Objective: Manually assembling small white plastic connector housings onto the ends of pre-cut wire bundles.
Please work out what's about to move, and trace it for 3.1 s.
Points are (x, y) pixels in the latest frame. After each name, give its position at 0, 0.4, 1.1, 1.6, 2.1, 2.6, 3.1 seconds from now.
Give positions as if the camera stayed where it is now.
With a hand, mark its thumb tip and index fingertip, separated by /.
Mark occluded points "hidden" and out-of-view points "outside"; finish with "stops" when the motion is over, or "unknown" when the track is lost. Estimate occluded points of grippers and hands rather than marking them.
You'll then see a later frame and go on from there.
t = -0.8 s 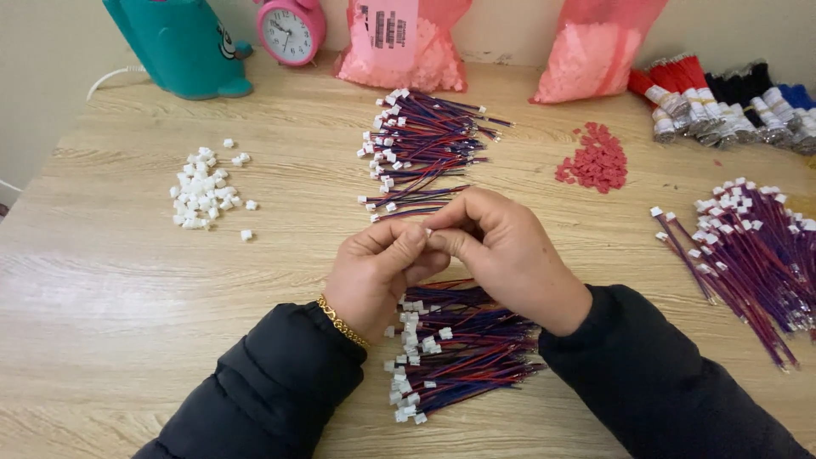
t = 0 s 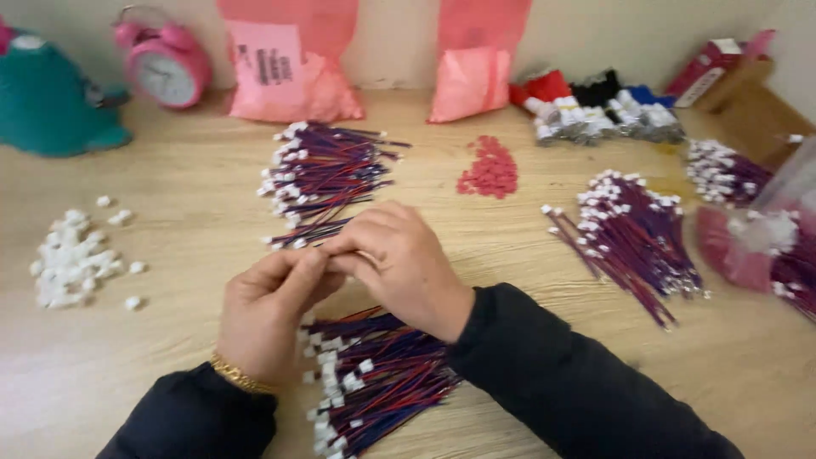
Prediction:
red and blue wire set with white connector: (326, 255) (338, 245) (339, 246) (342, 245) (326, 249) stops
small red plastic clip: hidden hidden (471, 149) (393, 188) (352, 286) (371, 245) (367, 254)
left hand: (319, 258)/(333, 265) (286, 243)/(269, 218) (256, 232)/(257, 207) (292, 235)/(290, 199) (330, 328)/(332, 316) (329, 327)/(333, 313) (311, 329)/(315, 321)
right hand: (322, 259)/(329, 256) (465, 184)/(466, 183) (469, 160)/(475, 162) (395, 188)/(396, 184) (353, 286)/(350, 283) (383, 254)/(370, 248) (373, 256)/(371, 245)

